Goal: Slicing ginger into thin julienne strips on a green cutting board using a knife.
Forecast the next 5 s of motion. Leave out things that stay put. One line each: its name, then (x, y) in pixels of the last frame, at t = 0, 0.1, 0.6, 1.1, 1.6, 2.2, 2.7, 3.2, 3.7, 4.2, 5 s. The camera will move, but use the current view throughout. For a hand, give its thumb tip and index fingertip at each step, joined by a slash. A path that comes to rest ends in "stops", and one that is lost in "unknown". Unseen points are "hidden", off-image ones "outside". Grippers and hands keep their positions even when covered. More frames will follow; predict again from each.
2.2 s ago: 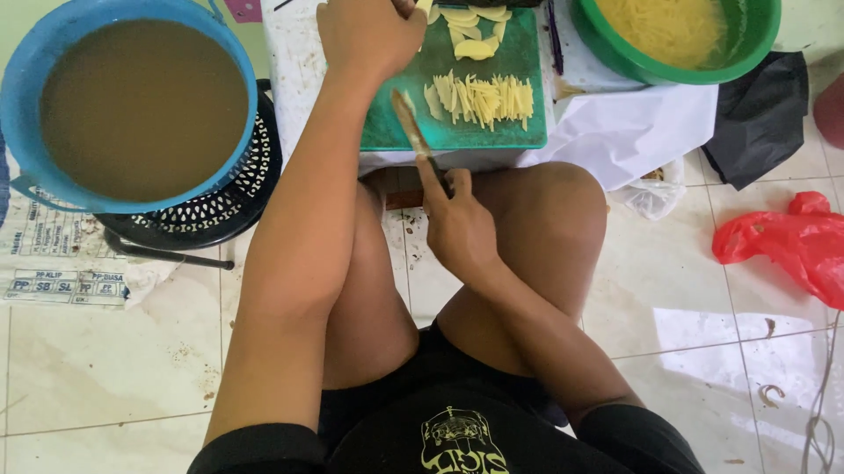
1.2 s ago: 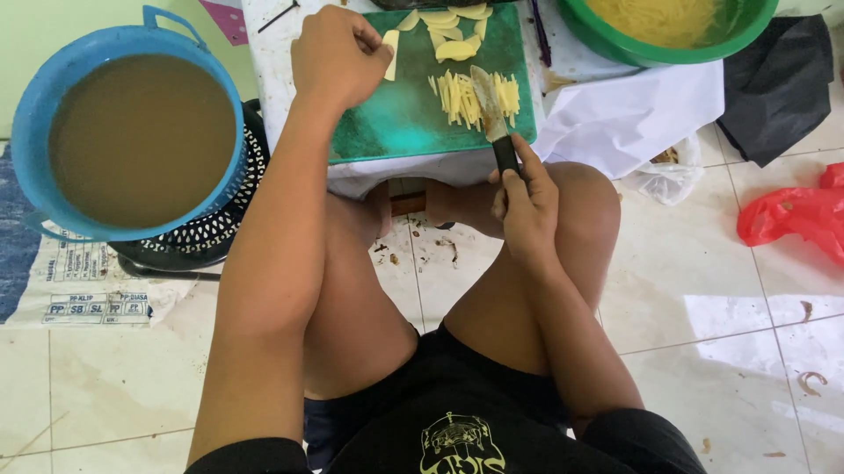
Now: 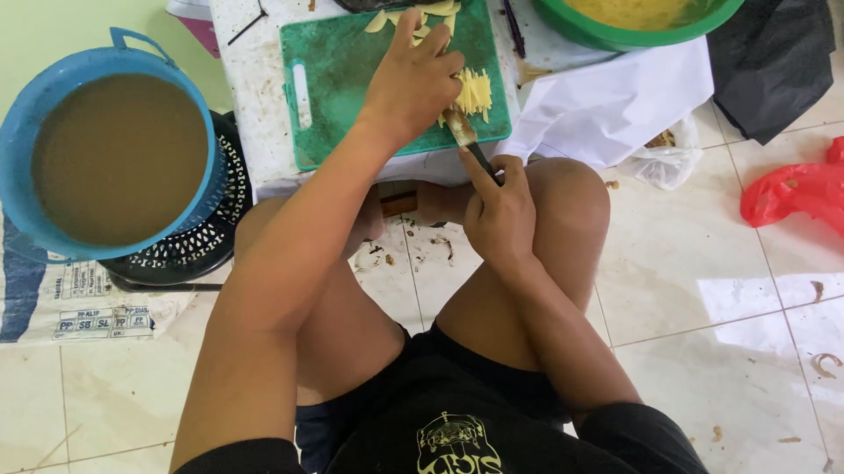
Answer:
black-handled knife: (466, 136) (463, 137) (465, 136) (456, 133) (425, 120) (401, 130) (399, 128) (401, 130) (395, 130) (400, 128) (391, 121)
thin ginger slice: hidden hidden hidden hidden (374, 95) (386, 107) stops
left hand: (441, 74)/(438, 82) (444, 71)/(440, 78) (439, 77)/(435, 85) (427, 56)/(443, 45) (360, 97)/(354, 87) (364, 114)/(376, 112) (365, 115)/(375, 111) (361, 111)/(374, 111) stops
right hand: (486, 195)/(463, 155) (485, 193)/(461, 154) (486, 193)/(463, 153) (477, 192)/(459, 155) (440, 170)/(443, 127) (412, 181)/(413, 141) (407, 182)/(406, 142) (414, 187)/(411, 141) (406, 188)/(403, 143) (411, 187)/(410, 141) (401, 176)/(400, 130)

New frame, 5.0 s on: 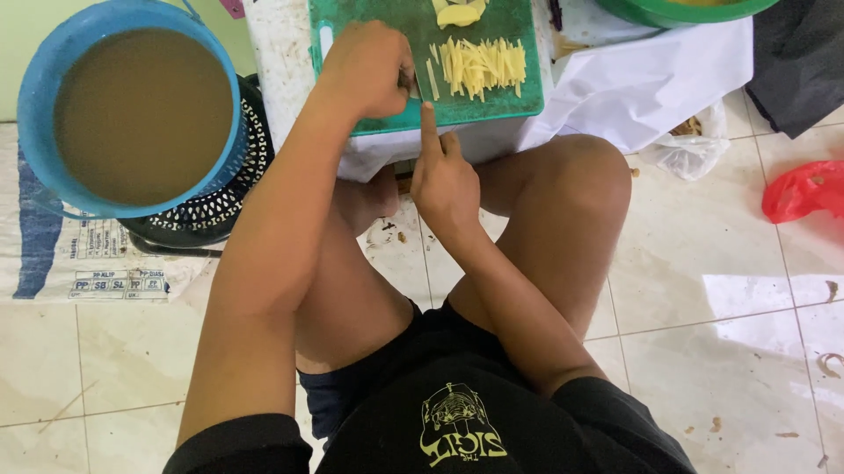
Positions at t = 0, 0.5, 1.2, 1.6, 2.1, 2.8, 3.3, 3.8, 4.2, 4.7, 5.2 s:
black-handled knife: (422, 97) (422, 109) (421, 109) (419, 108) (425, 108) (427, 100) (416, 108) (421, 103) (413, 105) (429, 104) (440, 101)
left hand: (391, 83)/(401, 83) (390, 84)/(398, 81) (387, 85)/(396, 85) (388, 85)/(398, 80) (388, 87)/(394, 85) (387, 84)/(394, 85) (385, 82)/(396, 82) (381, 78)/(389, 83) (370, 77)/(382, 78) (377, 82)/(392, 87) (355, 56)/(369, 55)
right hand: (428, 156)/(431, 107) (428, 172)/(430, 124) (427, 170)/(430, 122) (424, 167)/(429, 119) (429, 169)/(433, 119) (431, 162)/(437, 112) (420, 169)/(425, 118) (428, 164)/(431, 115) (421, 165)/(424, 116) (436, 162)/(439, 110) (450, 158)/(449, 109)

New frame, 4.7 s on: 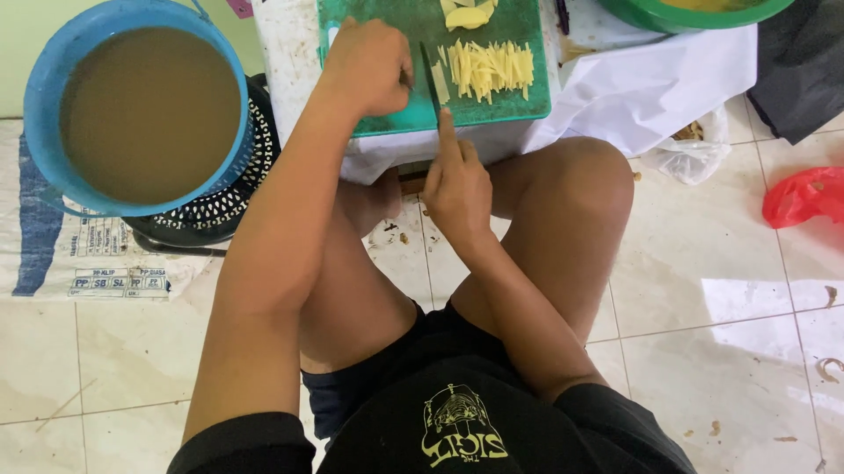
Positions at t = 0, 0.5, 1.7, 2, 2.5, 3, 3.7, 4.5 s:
black-handled knife: (438, 105) (449, 103) (534, 105) (530, 106) (455, 114) (421, 109) (413, 111) (408, 102)
thin ginger slice: hidden hidden hidden (447, 13) (380, 90) (400, 89) stops
left hand: (385, 83)/(400, 88) (364, 56)/(378, 55) (454, 29)/(452, 25) (431, 16)/(433, 4) (359, 79)/(378, 52) (379, 79)/(382, 75) (379, 80)/(388, 75) (373, 83)/(389, 76)
right hand: (443, 164)/(448, 112) (457, 160)/(458, 111) (543, 149)/(555, 107) (539, 151)/(551, 107) (467, 159)/(474, 116) (436, 164)/(430, 119) (431, 166)/(423, 119) (422, 154)/(419, 107)

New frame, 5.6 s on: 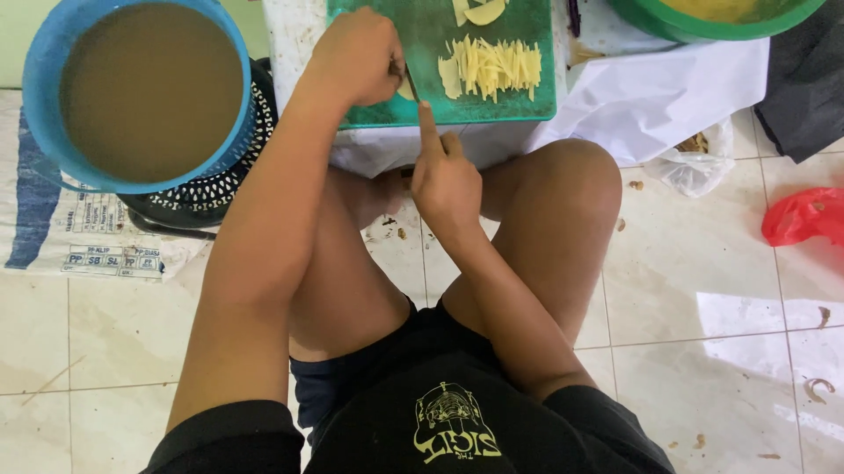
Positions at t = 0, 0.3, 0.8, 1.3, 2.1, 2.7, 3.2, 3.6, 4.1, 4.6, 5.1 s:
black-handled knife: (418, 99) (422, 110) (413, 96) (416, 108) (419, 117) (414, 110) (411, 106) (409, 96) (424, 115) (416, 114) (412, 107)
right hand: (429, 155)/(427, 105) (432, 165)/(431, 119) (420, 153)/(422, 103) (423, 164)/(425, 117) (430, 177)/(430, 128) (418, 170)/(422, 120) (415, 165)/(418, 116) (412, 158)/(417, 105) (432, 171)/(435, 125) (425, 174)/(427, 124) (416, 168)/(421, 118)

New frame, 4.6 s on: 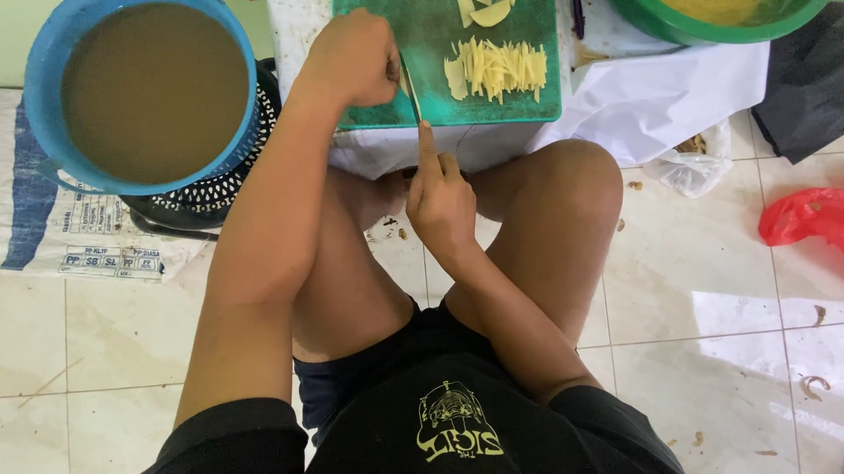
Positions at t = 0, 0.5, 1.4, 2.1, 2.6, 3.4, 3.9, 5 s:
black-handled knife: (417, 115) (413, 108) (411, 98) (441, 93) (468, 93) (501, 100) (492, 101) (562, 96)
left hand: (372, 80)/(388, 77) (380, 80)/(391, 74) (363, 66)/(376, 67) (370, 76)/(386, 73) (386, 54)/(410, 42) (474, 93)/(498, 74) (479, 108)/(488, 87) (487, 27)/(477, 17)
right hand: (426, 174)/(428, 124) (417, 169)/(422, 118) (419, 158)/(420, 108) (449, 151)/(452, 104) (472, 147)/(478, 101) (501, 149)/(508, 106) (494, 153)/(495, 111) (568, 145)/(577, 108)

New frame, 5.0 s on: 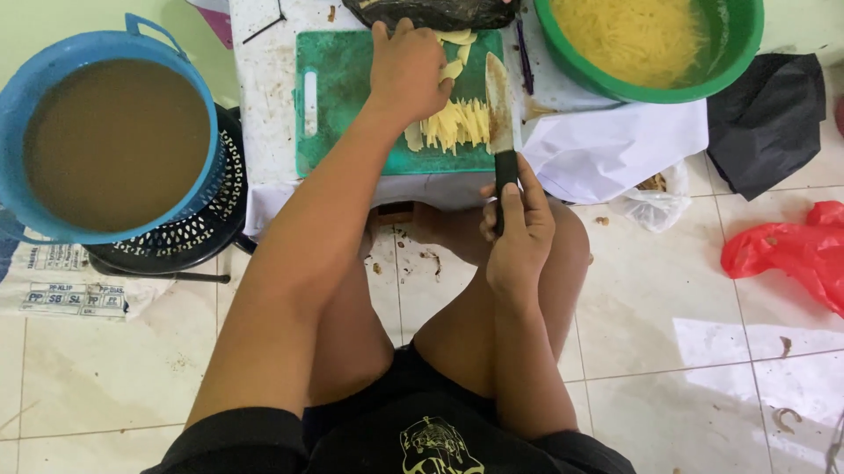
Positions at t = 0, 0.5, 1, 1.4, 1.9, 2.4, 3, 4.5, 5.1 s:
black-handled knife: (502, 145) (502, 147) (498, 147) (498, 147) (422, 154) (396, 156) (383, 154) (397, 142) (380, 141)
thin ginger slice: hidden hidden hidden hidden (363, 117) (374, 126) stops
left hand: (440, 80)/(431, 72) (425, 70)/(431, 72) (452, 73)/(434, 62) (434, 47)/(433, 42) (348, 124)/(344, 116) (360, 124)/(358, 115) (350, 123)/(361, 128) stops
right hand: (511, 189)/(518, 155) (510, 189)/(516, 155) (508, 187)/(513, 154) (508, 190)/(510, 156) (436, 198)/(439, 162) (408, 200)/(411, 165) (393, 204)/(395, 164) (401, 192)/(405, 151) (386, 194)/(390, 149)

